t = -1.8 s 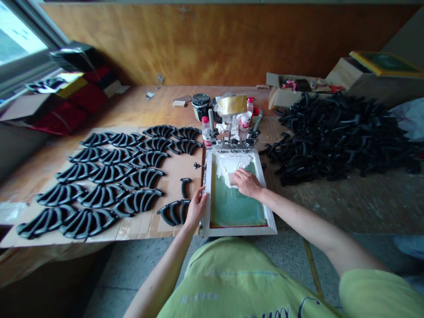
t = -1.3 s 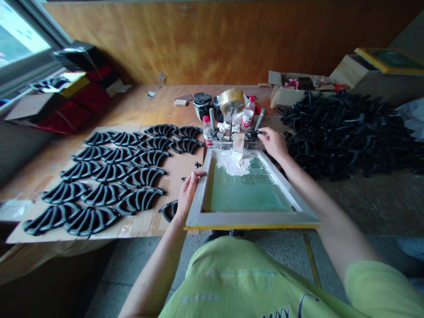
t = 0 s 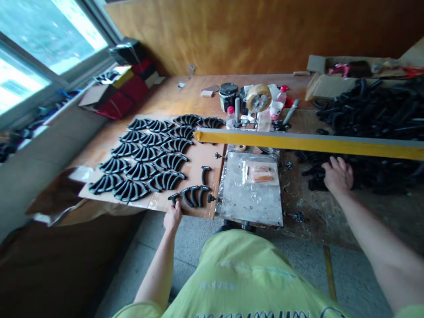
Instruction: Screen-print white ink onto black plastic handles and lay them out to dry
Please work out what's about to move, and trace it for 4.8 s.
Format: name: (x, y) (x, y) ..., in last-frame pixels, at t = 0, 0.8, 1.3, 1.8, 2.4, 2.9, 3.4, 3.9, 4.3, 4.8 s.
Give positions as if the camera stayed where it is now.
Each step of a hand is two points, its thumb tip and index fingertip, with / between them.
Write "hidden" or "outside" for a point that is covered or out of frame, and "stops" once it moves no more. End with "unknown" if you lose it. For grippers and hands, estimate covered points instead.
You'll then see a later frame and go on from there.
screen printing frame with green mesh: (285, 141) (281, 140) (256, 187) (255, 187) (263, 182) (280, 134) stops
small wooden squeegee: (264, 122) (264, 122) (261, 145) (256, 168) (265, 127) stops
black plastic handle: hidden (255, 172) hidden hidden hidden (255, 170) (168, 199) (170, 201) stops
left hand: (179, 201)/(180, 209) (211, 135)/(225, 144) (228, 182)/(223, 174) (228, 182)/(225, 176) (216, 160)/(225, 161) (231, 165)/(237, 168) (172, 198)/(180, 205) (172, 201)/(173, 206) (173, 202)/(174, 209) (174, 204)/(174, 210)
right hand: (324, 168)/(318, 170) (260, 174)/(257, 170) (263, 150)/(261, 142) (256, 174)/(255, 175) (286, 131)/(288, 121) (260, 176)/(259, 173) (204, 185)/(203, 181) (201, 179)/(203, 175) (204, 176)/(208, 174) (201, 180)/(205, 179)

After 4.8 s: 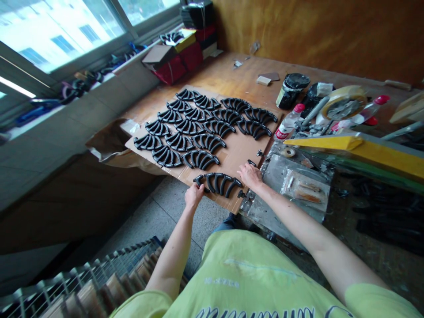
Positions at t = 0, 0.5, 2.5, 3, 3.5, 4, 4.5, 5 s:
screen printing frame with green mesh: (358, 150) (358, 150) (358, 150) (358, 150) (358, 150) (358, 150) (358, 150) (307, 201)
bunch of black plastic handles: (224, 184) (220, 182) (278, 152) stops
black plastic handle: (250, 166) (247, 168) (239, 181) (241, 179) (242, 177) (242, 177) (255, 179) (255, 179)
black plastic handle: hidden hidden hidden hidden hidden (374, 215) (304, 189) hidden
left hand: (203, 185)/(201, 190) (216, 189)/(210, 182) (241, 181)/(234, 183) (252, 184)/(243, 187) (242, 184)/(234, 186) (238, 184)/(232, 187) (271, 168)/(265, 170) (290, 167)/(286, 172)
right hand: (238, 173)/(241, 173) (227, 194)/(227, 188) (384, 182)/(382, 177) (357, 194)/(362, 191) (363, 218)/(357, 210) (355, 214)/(358, 209) (311, 195)/(303, 188) unknown

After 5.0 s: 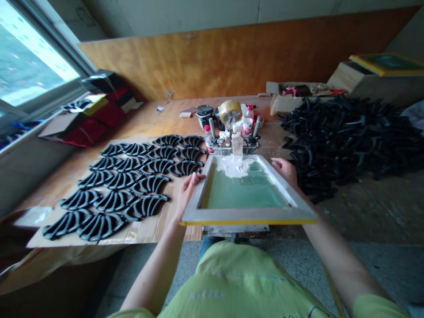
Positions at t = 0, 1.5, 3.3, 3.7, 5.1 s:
screen printing frame with green mesh: (242, 190) (238, 197) (246, 159) (239, 198) (246, 146)
small wooden squeegee: (237, 146) (235, 153) (235, 135) stops
black plastic handle: hidden hidden (236, 181) hidden (175, 207)
left hand: (197, 174)/(204, 178) (207, 189)/(207, 184) (191, 156)/(203, 166) (209, 192)/(208, 185) (190, 155)/(202, 155)

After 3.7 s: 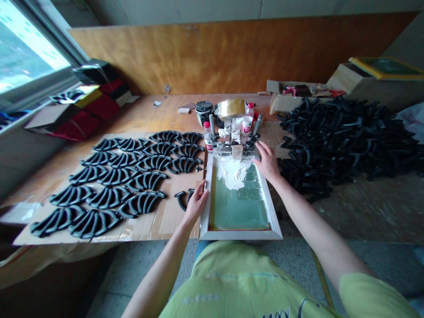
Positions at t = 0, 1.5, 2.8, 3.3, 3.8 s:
screen printing frame with green mesh: (238, 196) (251, 144) (249, 144) (239, 196) (238, 195)
small wooden squeegee: (237, 153) (237, 153) (237, 153) (237, 153) (233, 182)
left hand: (208, 190)/(207, 183) (191, 152)/(202, 152) (184, 156)/(193, 163) (207, 190)/(207, 183) (210, 195)/(207, 187)
right hand: (255, 158)/(256, 146) (252, 174)/(251, 167) (242, 183)/(236, 180) (262, 159)/(260, 150) (240, 183)/(236, 185)

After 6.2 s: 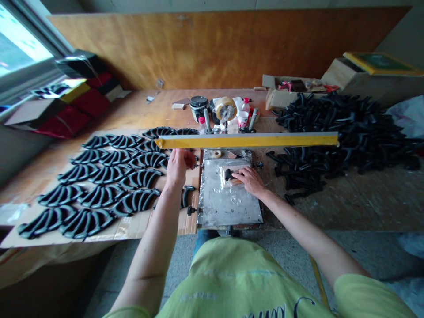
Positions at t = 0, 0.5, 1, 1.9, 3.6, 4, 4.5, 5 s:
screen printing frame with green mesh: (242, 140) (236, 192) (235, 191) (247, 157) (247, 143) stops
small wooden squeegee: (233, 129) (233, 129) (229, 178) (228, 132) stops
black plastic handle: (187, 194) (187, 194) (187, 194) (187, 194) (187, 194) (180, 194) (183, 191) (189, 185)
black plastic handle: (182, 198) (182, 198) (182, 198) (182, 198) (182, 198) (182, 198) (179, 195) (185, 187)
black plastic handle: (168, 200) (168, 200) (168, 200) (168, 200) (168, 200) (168, 200) (169, 197) (176, 190)
black plastic handle: hidden (160, 205) (160, 205) (160, 205) (160, 205) (160, 205) (160, 201) (168, 193)
black plastic handle: (232, 176) hidden hidden (232, 174) (153, 214) (151, 210) (149, 207) (157, 199)
left hand: (180, 145)/(193, 155) (200, 182)/(203, 179) (206, 189)/(204, 183) (181, 148)/(197, 150) (162, 212)/(167, 220) (168, 212)/(164, 209) (171, 206)/(167, 204) (179, 198)/(176, 198)
right hand: (240, 179)/(231, 176) (256, 155)/(254, 147) (235, 176)/(232, 178) (261, 144)/(260, 144) (235, 178)/(230, 177) (192, 199)/(188, 197) (179, 204)/(183, 200) (185, 195)/(188, 192)

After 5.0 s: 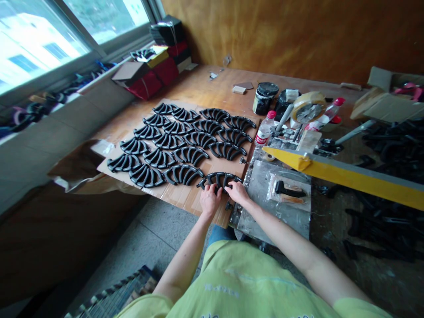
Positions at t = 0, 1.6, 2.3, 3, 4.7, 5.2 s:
screen printing frame with green mesh: (338, 171) (296, 206) (277, 205) (280, 208) (323, 160) (289, 211)
small wooden squeegee: (309, 141) (309, 141) (300, 177) (299, 197) (332, 144) (332, 144)
black plastic handle: (235, 180) (251, 186) stops
black plastic handle: (227, 179) (238, 179) stops
black plastic handle: (220, 179) (232, 178) stops
black plastic handle: (212, 179) (225, 178) stops
black plastic handle: (203, 183) (216, 178) stops
left hand: (220, 188)/(216, 185) (257, 187)/(261, 185) (254, 200)/(248, 188) (258, 201)/(249, 188) (248, 157)/(251, 165) (261, 188)/(259, 184)

